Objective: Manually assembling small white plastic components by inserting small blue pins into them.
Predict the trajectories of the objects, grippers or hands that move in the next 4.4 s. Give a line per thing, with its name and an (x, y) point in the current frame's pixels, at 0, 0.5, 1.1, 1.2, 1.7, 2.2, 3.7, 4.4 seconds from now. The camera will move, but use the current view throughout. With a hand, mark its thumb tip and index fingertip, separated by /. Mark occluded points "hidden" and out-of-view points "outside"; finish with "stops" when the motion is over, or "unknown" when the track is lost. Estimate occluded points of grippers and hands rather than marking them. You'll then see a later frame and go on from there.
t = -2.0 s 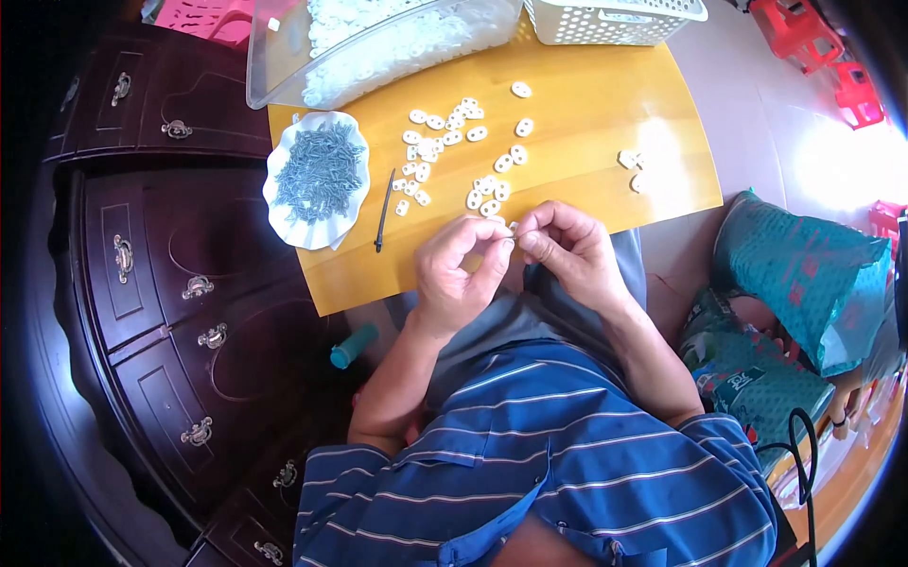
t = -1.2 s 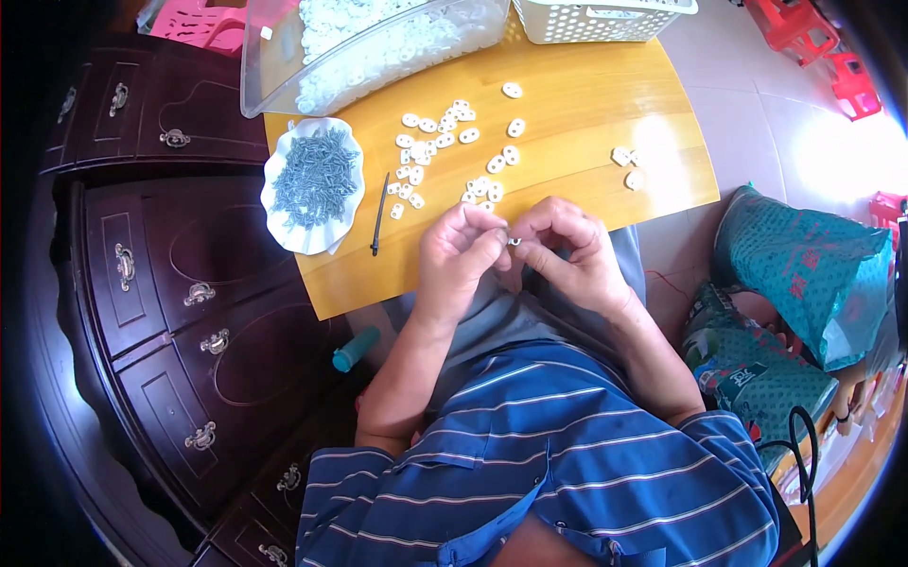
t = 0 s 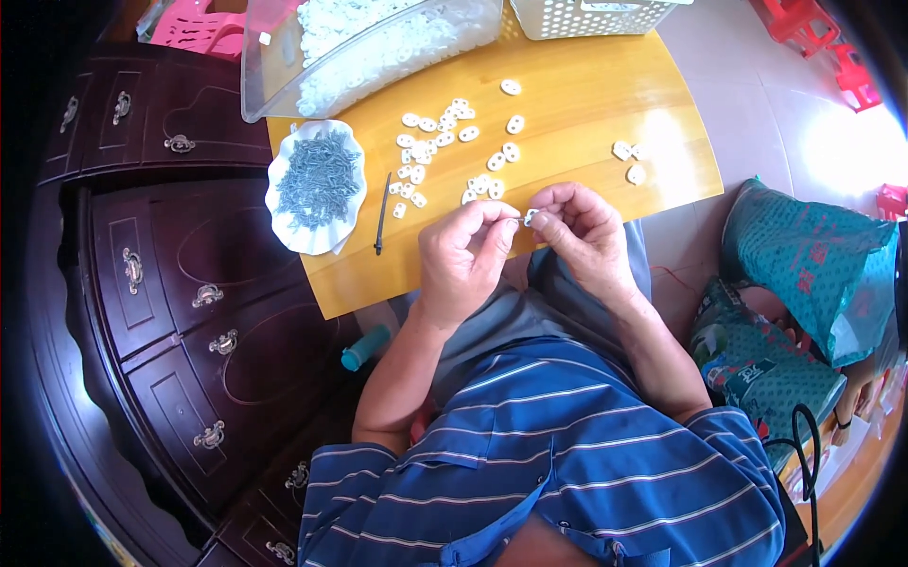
small white plastic insert: (531, 217) (528, 220) (527, 223) (527, 223) (551, 198) (550, 198) (538, 206) (535, 211)
white oval two-hole plastic shell: (490, 214) (490, 214) (490, 214) (490, 214) (490, 214) (493, 224) (493, 194) (513, 204)
left hand: (509, 221)/(510, 219) (509, 221)/(510, 219) (510, 222)/(510, 222) (509, 224)/(510, 220) (476, 234)/(481, 220) (489, 232)/(490, 220) (487, 203)/(484, 181) (507, 217)/(509, 187)
right hand: (538, 218)/(534, 205) (534, 219)/(536, 206) (530, 222)/(541, 210) (532, 222)/(542, 211) (560, 199)/(568, 187) (558, 200)/(566, 188) (545, 207)/(551, 196) (541, 211)/(547, 200)

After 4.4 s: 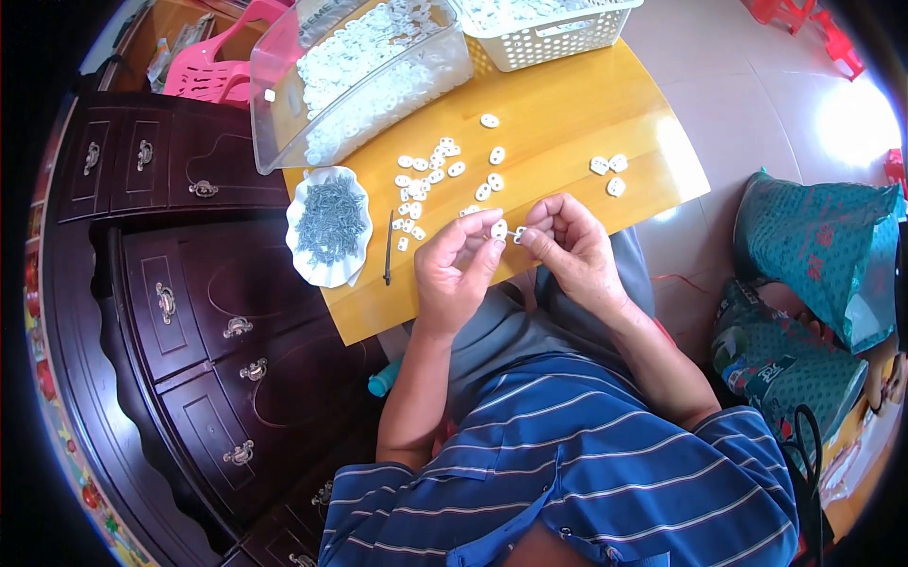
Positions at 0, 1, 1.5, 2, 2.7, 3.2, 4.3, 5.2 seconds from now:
white oval two-hole plastic shell: (499, 230) (504, 240) (504, 239) (505, 240) (507, 239) (511, 240) (525, 237) (528, 243)
left hand: (496, 242)/(494, 214) (499, 248)/(506, 225) (501, 248)/(505, 223) (503, 249)/(506, 225) (506, 249)/(509, 226) (506, 248)/(508, 225) (529, 241)/(523, 216) (534, 242)/(531, 222)

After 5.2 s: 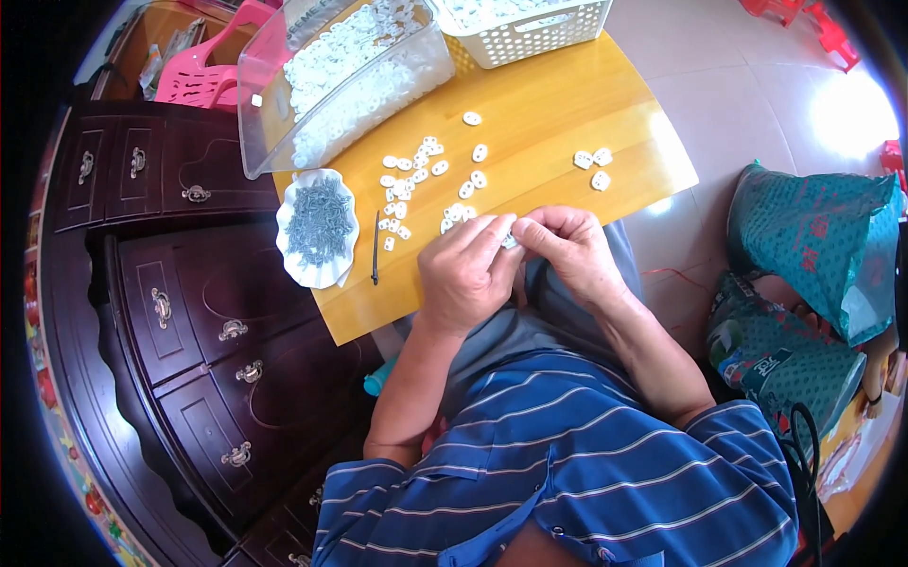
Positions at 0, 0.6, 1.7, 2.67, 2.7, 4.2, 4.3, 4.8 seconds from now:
white oval two-hole plastic shell: (509, 240) (517, 227) (586, 162) (608, 173) stops
left hand: (516, 239)/(513, 219) (521, 236)/(518, 211) (377, 259)/(368, 247) (336, 236)/(333, 226) (336, 236)/(333, 226) (324, 236)/(322, 227) (323, 234)/(320, 226) (416, 208)/(416, 203)
right hand: (519, 226)/(511, 236) (534, 215)/(526, 227) (591, 165)/(585, 143) (444, 208)/(421, 191) (443, 212)/(419, 195) (456, 224)/(436, 200) (456, 226)/(437, 199) (490, 221)/(482, 195)

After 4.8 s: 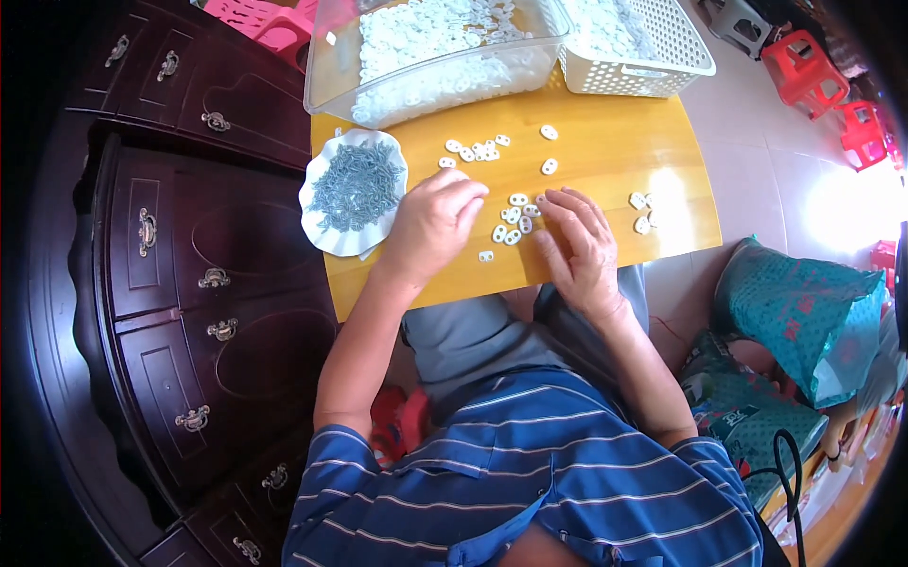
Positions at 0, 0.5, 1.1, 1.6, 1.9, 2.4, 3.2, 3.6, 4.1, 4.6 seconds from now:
left hand: (477, 201)/(478, 195) (492, 204)/(493, 197) (372, 183)/(371, 171) (466, 180)/(466, 171) (497, 173)/(495, 166) (485, 161)/(484, 152) (367, 155)/(360, 150) (361, 165)/(352, 159) (532, 304)/(528, 292) (540, 315)/(544, 305)
right hand: (545, 233)/(545, 206) (556, 225)/(556, 206) (576, 203)/(568, 193) (591, 214)/(580, 209) (590, 213)/(577, 209) (589, 210)/(577, 204) (593, 204)/(581, 199) (597, 208)/(585, 204) (542, 305)/(519, 312) (545, 292)/(531, 296)

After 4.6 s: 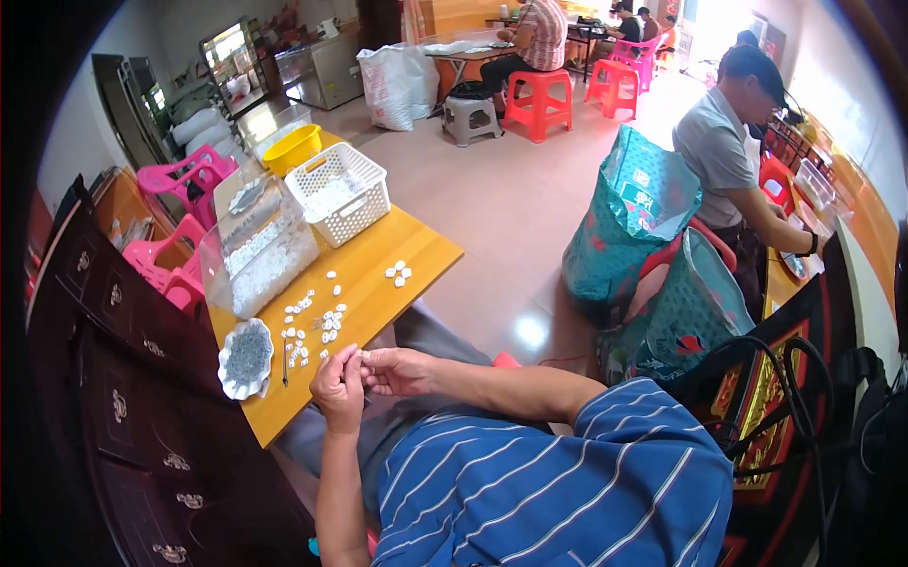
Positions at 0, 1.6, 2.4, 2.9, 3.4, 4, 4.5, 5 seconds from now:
small white plastic insert: (324, 354) (324, 354) (324, 354) (324, 354) (324, 354) (327, 355) (364, 351) (364, 356)
left hand: (355, 356)/(353, 349) (353, 358)/(352, 366) (348, 357)/(349, 365) (351, 354)/(351, 360) (284, 352)/(296, 358) (287, 354)/(299, 359) (344, 346)/(351, 350) (355, 351)/(360, 355)
right hand: (365, 354)/(359, 361) (365, 364)/(366, 366) (351, 290)/(355, 286) (339, 296)/(341, 295) (332, 331)/(331, 327) (332, 349)/(336, 342) (372, 344)/(369, 342) (372, 354)/(369, 350)

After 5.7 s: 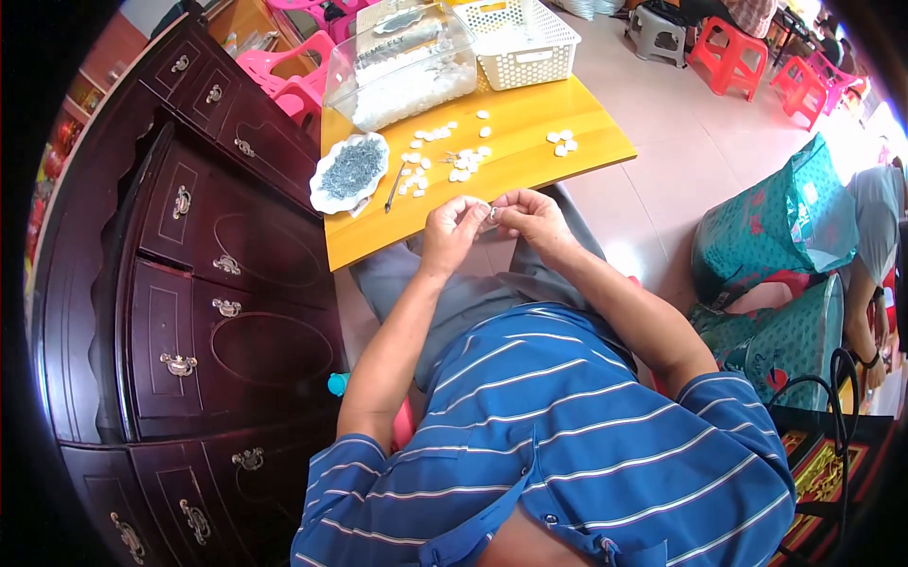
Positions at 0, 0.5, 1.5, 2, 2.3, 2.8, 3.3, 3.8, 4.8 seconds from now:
small white plastic insert: (494, 213) (493, 210) (493, 215) (500, 202) (502, 199) (502, 198) (500, 200) (516, 187) (512, 190)
white oval two-hole plastic shell: hidden hidden hidden hidden (461, 177) (461, 182) (455, 195) (490, 217) (490, 213)
left hand: (485, 205)/(487, 213) (485, 204)/(488, 211) (488, 206)/(491, 212) (458, 191)/(458, 180) (468, 184)/(465, 176) (461, 183)/(462, 184) (453, 190)/(457, 188) (493, 208)/(497, 211) (494, 214)/(495, 200)
right hand: (498, 212)/(494, 208) (497, 212)/(495, 208) (496, 214)/(494, 209) (499, 202)/(501, 196) (503, 197)/(504, 193) (503, 198)/(504, 193) (503, 198)/(504, 194) (520, 185)/(520, 181) (517, 187)/(517, 183)

